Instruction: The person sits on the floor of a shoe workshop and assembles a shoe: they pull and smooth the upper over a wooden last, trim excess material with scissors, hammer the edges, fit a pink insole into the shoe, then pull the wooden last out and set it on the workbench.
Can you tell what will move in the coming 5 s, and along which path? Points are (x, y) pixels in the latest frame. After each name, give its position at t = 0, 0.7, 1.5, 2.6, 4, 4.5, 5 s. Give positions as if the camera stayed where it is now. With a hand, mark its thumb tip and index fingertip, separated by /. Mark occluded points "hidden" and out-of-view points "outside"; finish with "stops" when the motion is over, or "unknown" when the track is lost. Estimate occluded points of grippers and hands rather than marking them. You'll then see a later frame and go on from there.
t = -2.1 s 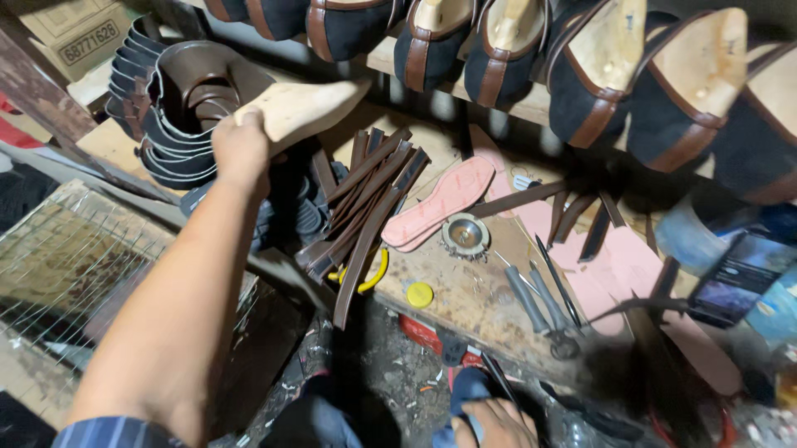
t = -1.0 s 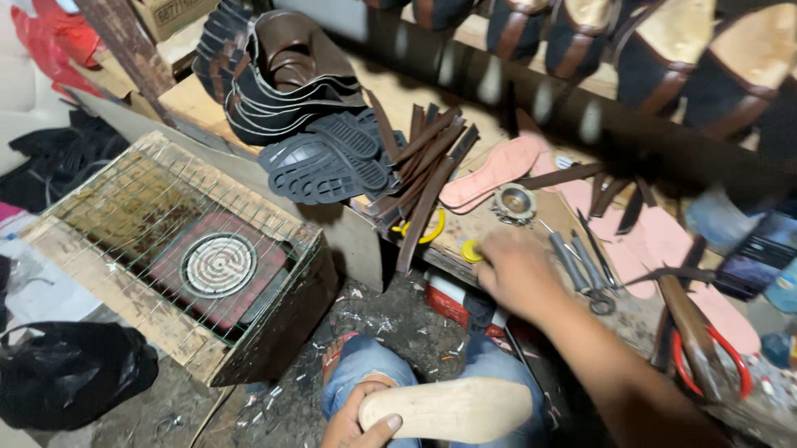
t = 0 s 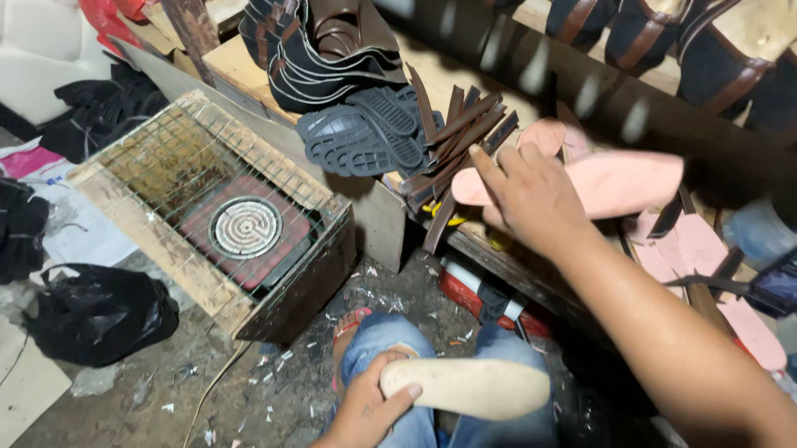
wooden shoe last: (464, 387) (409, 362) (396, 365) (432, 371) (469, 361) (420, 387) (436, 393)
pink insole: (575, 185) (485, 382) (478, 385) (438, 412) (469, 389) (467, 379) (474, 382)
left hand: (419, 387)/(409, 356) (423, 395)/(430, 339) (423, 375)/(425, 341) (343, 393)/(353, 358) (412, 361)/(414, 342) (422, 397)/(419, 338) (423, 402)/(422, 344)
right hand: (492, 218)/(480, 157) (443, 407)/(438, 340) (427, 406)/(425, 341) (519, 429)/(523, 408) (509, 406)/(527, 371) (450, 403)/(452, 351) (451, 408)/(452, 357)

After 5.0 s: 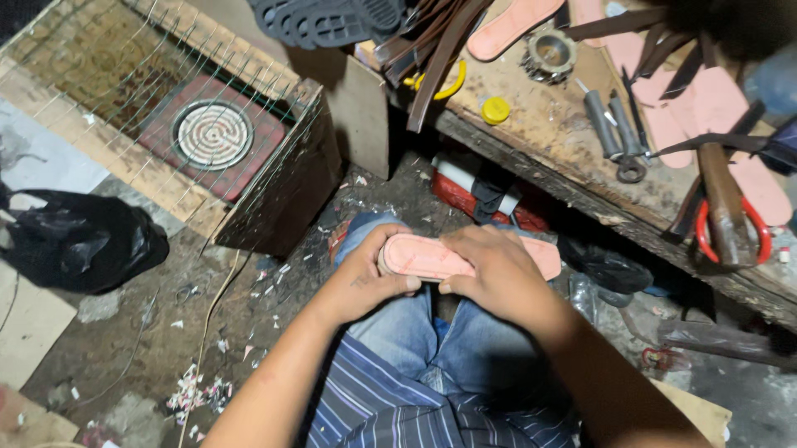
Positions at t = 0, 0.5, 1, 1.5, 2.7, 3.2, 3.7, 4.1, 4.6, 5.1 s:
wooden shoe last: (430, 277) (449, 282) (462, 246) (464, 251) stops
pink insole: (467, 259) (466, 262) (466, 269) (464, 273) (465, 271) (464, 272) (464, 270) (466, 269) (467, 273) (468, 276)
gray-handled pincers: (615, 137) (615, 137) (619, 133) (657, 130) stops
left hand: (417, 286)/(413, 233) (417, 288)/(416, 242) (414, 296)/(414, 248) (411, 299)/(409, 253) (412, 296)/(412, 251) (410, 295)/(409, 250) (411, 294)/(411, 249) (412, 295)/(411, 249) (415, 301)/(413, 254) (415, 303)/(414, 257)
right hand: (445, 291)/(444, 243) (448, 295)/(447, 240) (609, 157)/(629, 144) (659, 148)/(663, 142) (605, 122)/(609, 119) (635, 113)/(634, 109) (648, 117)/(646, 113) (595, 132)/(596, 130) (561, 109)/(578, 94) (564, 93)/(574, 89)

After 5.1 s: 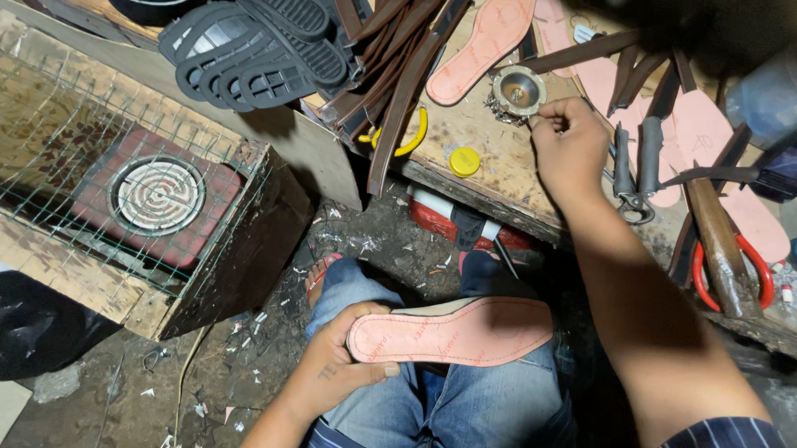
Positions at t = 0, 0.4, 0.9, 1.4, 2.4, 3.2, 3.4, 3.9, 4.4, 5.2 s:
wooden shoe last: (441, 309) (443, 309) (441, 308) (440, 308) (427, 310) (362, 351) (360, 351) (359, 351) (450, 314) (451, 312)
pink insole: (450, 335) (450, 335) (450, 335) (451, 334) (440, 333) (458, 340) (457, 340) (459, 340) (465, 337) (468, 337)
right hand: (535, 121)/(545, 115) (528, 158)/(532, 151) (543, 155)/(546, 143) (505, 166)/(508, 162) (444, 335)/(438, 326) (387, 341)/(399, 326) (388, 341)/(400, 327) (379, 346)/(389, 340) (368, 349)/(368, 343) (370, 352)/(372, 332)

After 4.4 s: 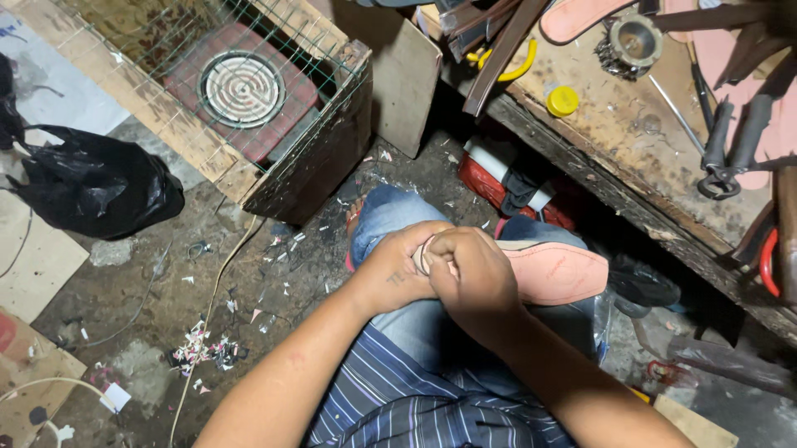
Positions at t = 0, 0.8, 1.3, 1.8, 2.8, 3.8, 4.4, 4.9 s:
wooden shoe last: (513, 246) (515, 245) (503, 243) (503, 240) (501, 243) (492, 237) (499, 320) (465, 321)
pink insole: (523, 270) (526, 270) (508, 267) (510, 263) (510, 260) (500, 261) (525, 221) (494, 240)
wooden-handled cobbler's hammer: (788, 218) (788, 218) (795, 217) (727, 245) (559, 313) (783, 244) outside outside
left hand: (453, 285)/(457, 239) (451, 285)/(458, 237) (451, 286)/(456, 236) (449, 283)/(454, 232) (451, 281)/(454, 227) (444, 284)/(449, 230) (499, 339)/(528, 297) (436, 245)/(476, 264)
right hand: (434, 258)/(438, 250) (436, 260)/(442, 242) (757, 239)/outside (779, 229)/(772, 223) (499, 333)/(508, 311) (748, 279)/outside (562, 310)/(586, 249) (488, 296)/(497, 247)

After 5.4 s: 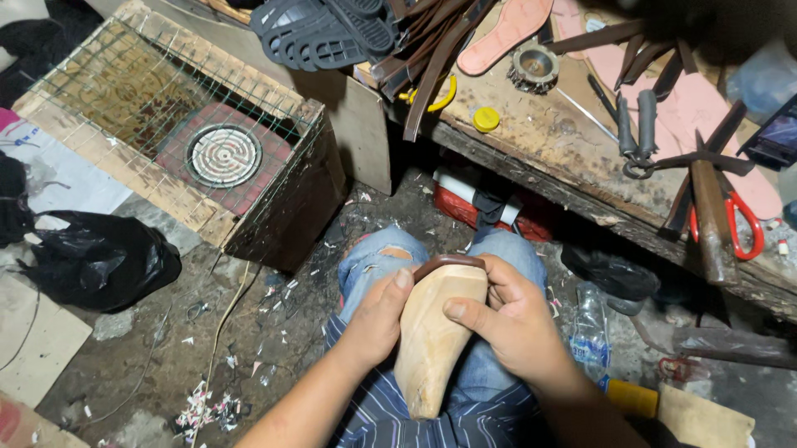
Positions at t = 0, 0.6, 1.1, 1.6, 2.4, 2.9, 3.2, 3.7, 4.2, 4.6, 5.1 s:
wooden shoe last: (438, 333) (431, 340) (437, 343) (475, 309) (414, 258) (418, 255) (423, 255) stops
pink insole: (448, 260) (441, 274) (446, 284) (460, 275) (437, 281) (441, 280) (448, 278) stops
left hand: (407, 272)/(443, 270) (436, 301)/(439, 270) (437, 328)/(451, 260) (467, 317)/(463, 251) (482, 321)/(496, 286) (484, 316)/(498, 282) (486, 319)/(503, 282) (485, 321)/(504, 283) (491, 322)/(508, 284) stops
right hand: (452, 307)/(449, 269) (464, 311)/(459, 267) (473, 321)/(470, 289) (547, 327)/(548, 287) (522, 313)/(524, 283) (523, 318)/(525, 286) (563, 261)/(566, 244) (599, 171)/(597, 154) (593, 170)/(595, 163) (594, 164)/(595, 163) (539, 142)/(543, 137)

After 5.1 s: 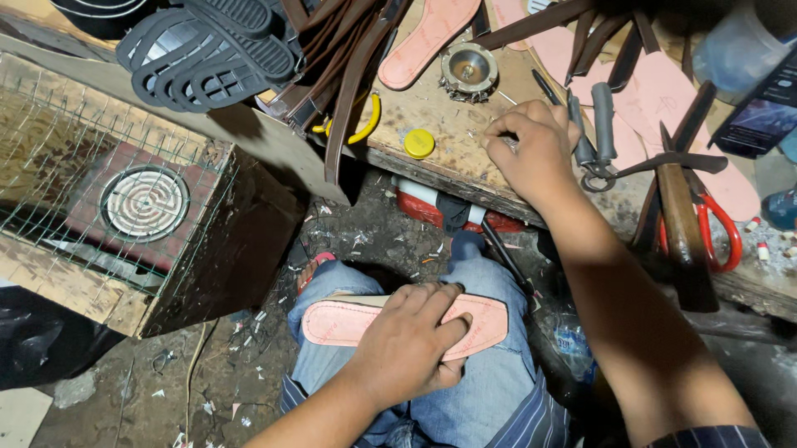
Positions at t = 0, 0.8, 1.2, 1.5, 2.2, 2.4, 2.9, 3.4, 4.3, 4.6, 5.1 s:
wooden-handled cobbler's hammer: (679, 218) (679, 218) (679, 218) (679, 218) (679, 218) (679, 218) (679, 218) (710, 213) outside (634, 435) (642, 321)
small metal nail: hidden (517, 267) (484, 323) (477, 321) (471, 320) (469, 320) hidden hidden hidden hidden hidden
left hand: (452, 363)/(463, 320) (461, 361)/(462, 320) (465, 349)/(459, 311) (463, 353)/(453, 310) (456, 359)/(455, 311) (457, 358)/(457, 311) (456, 356)/(456, 311) (460, 357)/(455, 312) (458, 355)/(454, 307) (458, 353)/(453, 304) (455, 359)/(449, 310)
right hand: (488, 144)/(491, 137) (528, 268)/(520, 258) (492, 331)/(492, 322) (487, 325)/(482, 319) (481, 324)/(480, 319) (477, 326)/(477, 318) (501, 322)/(509, 294) (683, 258)/(714, 245) (549, 424)/(553, 423) (561, 444)/(557, 433) (618, 348)/(643, 331)

